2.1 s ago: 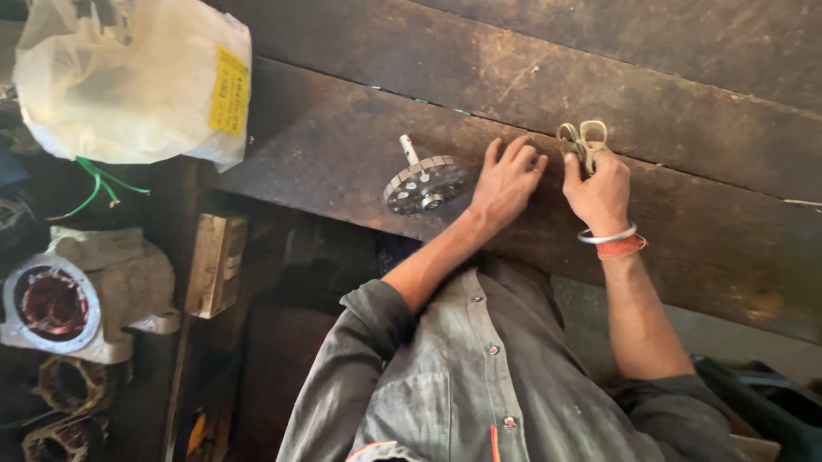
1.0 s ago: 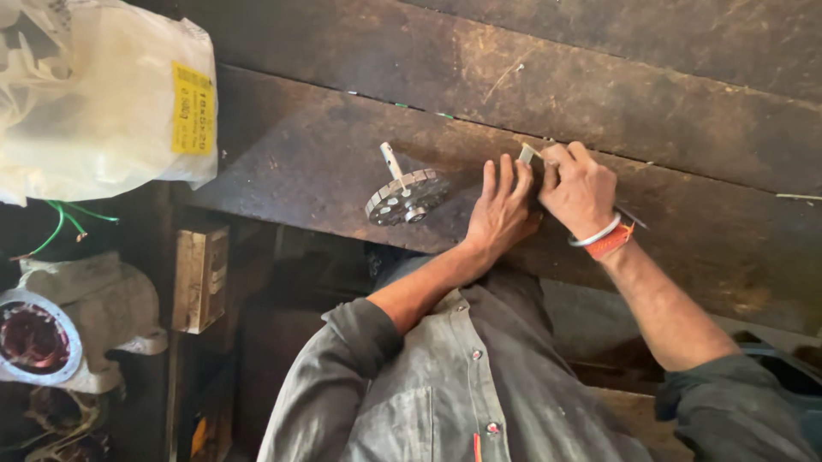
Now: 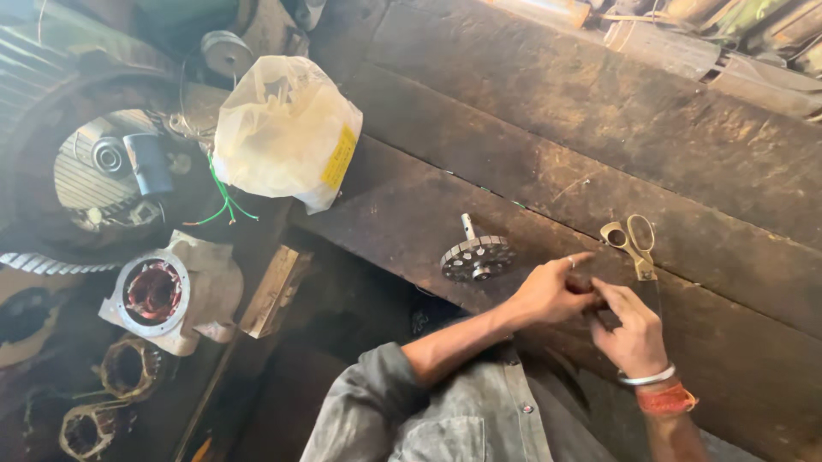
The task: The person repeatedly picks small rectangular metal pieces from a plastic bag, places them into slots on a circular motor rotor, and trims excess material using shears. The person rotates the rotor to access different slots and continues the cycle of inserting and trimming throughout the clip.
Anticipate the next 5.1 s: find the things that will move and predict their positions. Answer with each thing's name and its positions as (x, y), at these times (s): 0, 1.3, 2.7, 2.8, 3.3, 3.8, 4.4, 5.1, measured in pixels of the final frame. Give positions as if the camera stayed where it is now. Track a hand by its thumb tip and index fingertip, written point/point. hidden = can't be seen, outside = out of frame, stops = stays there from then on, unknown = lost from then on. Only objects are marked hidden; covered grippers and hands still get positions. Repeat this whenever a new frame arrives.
slotted circular motor rotor with shaft: (477, 257) (480, 259) (482, 249) (486, 248) (487, 248) (485, 247) (503, 288) (501, 286)
small silvery rectangular strip: hidden (503, 263) (482, 256) (483, 257) hidden hidden (508, 301) (507, 300)
left hand: (593, 295)/(592, 256) (484, 246)/(485, 240) (462, 250)/(477, 243) (463, 250)/(478, 244) (464, 249)/(477, 242) (464, 247)/(478, 234) (507, 314)/(510, 285) (503, 311)/(508, 282)
right hand: (591, 309)/(595, 279) (503, 267)/(511, 260) (480, 263)/(494, 249) (483, 267)/(498, 249) (486, 263)/(488, 249) (486, 257)/(487, 248) (529, 309)/(531, 294) (530, 307)/(531, 290)

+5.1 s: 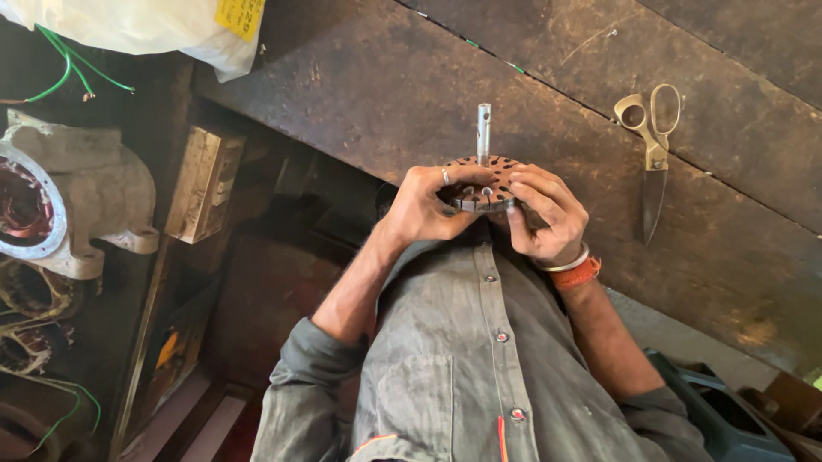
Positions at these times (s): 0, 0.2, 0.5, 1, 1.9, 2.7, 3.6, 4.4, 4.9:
brass-handled shears: (656, 154) (656, 154) (656, 154) (656, 154) (656, 154) (656, 154) (607, 144) (602, 133) (617, 138)
slotted circular motor rotor with shaft: (484, 185) (484, 180) (475, 147) (468, 135) (457, 133) stops
small silvery rectangular strip: hidden hidden hidden hidden hidden outside (573, 125) (565, 128) (561, 131)
left hand: (481, 205)/(491, 172) (478, 203)/(485, 172) (480, 158)/(483, 129) outside outside outside (554, 173)/(565, 133) (548, 188)/(559, 137) (544, 152)/(567, 131)
right hand: (512, 200)/(517, 182) (511, 190)/(516, 173) (508, 146)/(511, 122) (493, 133)/(500, 95) (529, 151)/(531, 143) (602, 149)/(610, 147) (587, 148)/(595, 146) (588, 142)/(593, 136) (598, 140)/(608, 137)

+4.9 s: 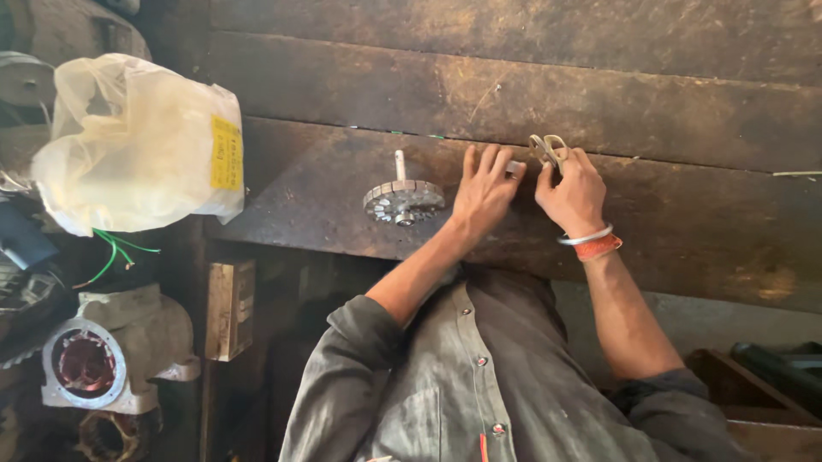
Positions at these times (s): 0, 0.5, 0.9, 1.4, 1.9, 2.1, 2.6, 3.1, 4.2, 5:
brass-handled shears: (554, 157) (552, 163) (543, 172) (550, 176) (542, 150) (556, 147) (589, 146) stops
slotted circular motor rotor with shaft: (403, 200) (403, 200) (403, 200) (403, 200) (403, 200) (403, 200) (403, 200) (403, 200) (403, 200) (419, 194)
small silvery rectangular strip: (514, 167) (520, 161) (522, 166) (521, 166) (522, 158) (526, 153) hidden hidden hidden (434, 205)
left hand: (508, 188)/(520, 165) (528, 190)/(520, 167) (527, 209)/(522, 174) (524, 215)/(519, 178) (526, 202)/(517, 170) (541, 163)/(532, 165) (544, 193)/(537, 159) (526, 276)/(542, 263) (532, 310)/(552, 303) (413, 191)/(410, 183)
right hand: (546, 163)/(554, 158) (544, 171)/(547, 162) (542, 181)/(536, 169) (540, 177)/(537, 171) (543, 155)/(542, 151) (556, 148)/(553, 133) (547, 210)/(544, 176) (549, 278)/(539, 253) (555, 306)/(538, 298) (438, 209)/(443, 201)

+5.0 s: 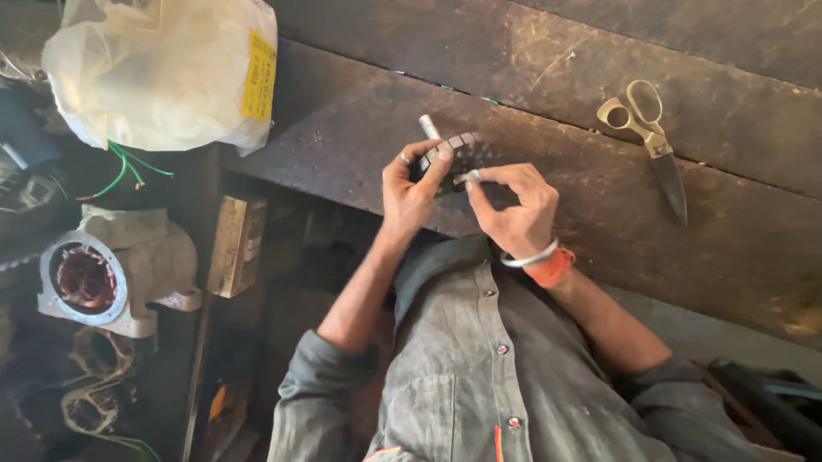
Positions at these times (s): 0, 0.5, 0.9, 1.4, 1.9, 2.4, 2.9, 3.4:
slotted circular motor rotor with shaft: (453, 160) (457, 159) (456, 159) (462, 161) (461, 158) (479, 183) (483, 206) (480, 203)
small silvery rectangular strip: (470, 176) (466, 172) (463, 170) (460, 167) (455, 164) (473, 192) (490, 220) (490, 211)
left hand: (446, 155)/(445, 145) (436, 163)/(447, 144) (439, 163)/(450, 143) (441, 163)/(452, 145) (442, 164)/(452, 142) (488, 204)/(483, 173) (487, 234)/(485, 204) (485, 226)/(479, 199)
right hand: (473, 180)/(481, 173) (457, 172)/(459, 159) (457, 164)/(464, 157) (461, 182)/(477, 158) (461, 172)/(462, 161) (517, 175)/(526, 161) (516, 220)/(517, 205) (516, 210)/(516, 194)

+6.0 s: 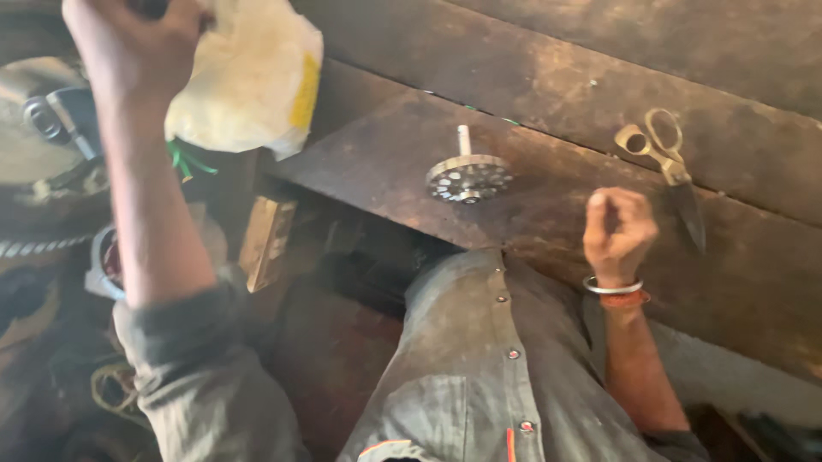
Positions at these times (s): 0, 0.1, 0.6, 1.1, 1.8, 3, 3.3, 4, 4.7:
brass-handled shears: (674, 169) (674, 169) (688, 190) (617, 178) (606, 183) (611, 175) (603, 192) (659, 168) (665, 178)
small silvery rectangular strip: hidden hidden (575, 188) (577, 170) (576, 175) (582, 166) (580, 173) hidden hidden
left hand: (201, 9)/outside (283, 70)/(280, 55) (562, 203)/(571, 190) (566, 210)/(573, 177) (571, 235)/(571, 185) (576, 212)/(577, 178) (568, 229)/(575, 189) (588, 169)/(584, 150) (546, 271)/(575, 261)
right hand: (600, 194)/(604, 194) (641, 187)/(655, 184) (675, 182)/(663, 180) (598, 183)/(609, 174) (596, 183)/(597, 179) (600, 182)/(612, 176) (595, 195)/(597, 187) (649, 173)/(665, 151) (572, 275)/(567, 248)

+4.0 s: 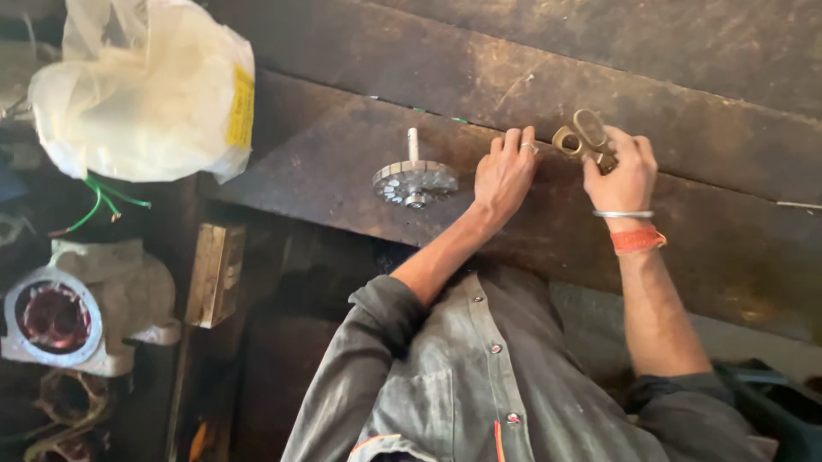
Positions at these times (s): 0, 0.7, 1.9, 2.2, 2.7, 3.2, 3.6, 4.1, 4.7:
slotted circular motor rotor with shaft: (415, 181) (415, 181) (428, 177) (425, 177) (422, 178) (419, 180) (423, 180) (431, 195) (444, 224)
small silvery rectangular strip: hidden hidden (463, 196) (424, 175) (424, 178) (424, 182) (422, 182) (435, 204) (452, 232)
left hand: (534, 158)/(528, 141) (509, 261)/(535, 248) (409, 173)/(410, 162) (402, 179)/(411, 166) (400, 187)/(407, 169) (402, 188)/(410, 170) (403, 188)/(405, 166) (421, 207)/(427, 186) (446, 244)/(443, 219)
right hand: (588, 156)/(600, 135) (533, 261)/(525, 236) (464, 202)/(467, 193) (428, 179)/(433, 171) (420, 190)/(420, 179) (422, 194)/(431, 175) (429, 187)/(430, 176) (454, 196)/(457, 171) (471, 238)/(472, 216)

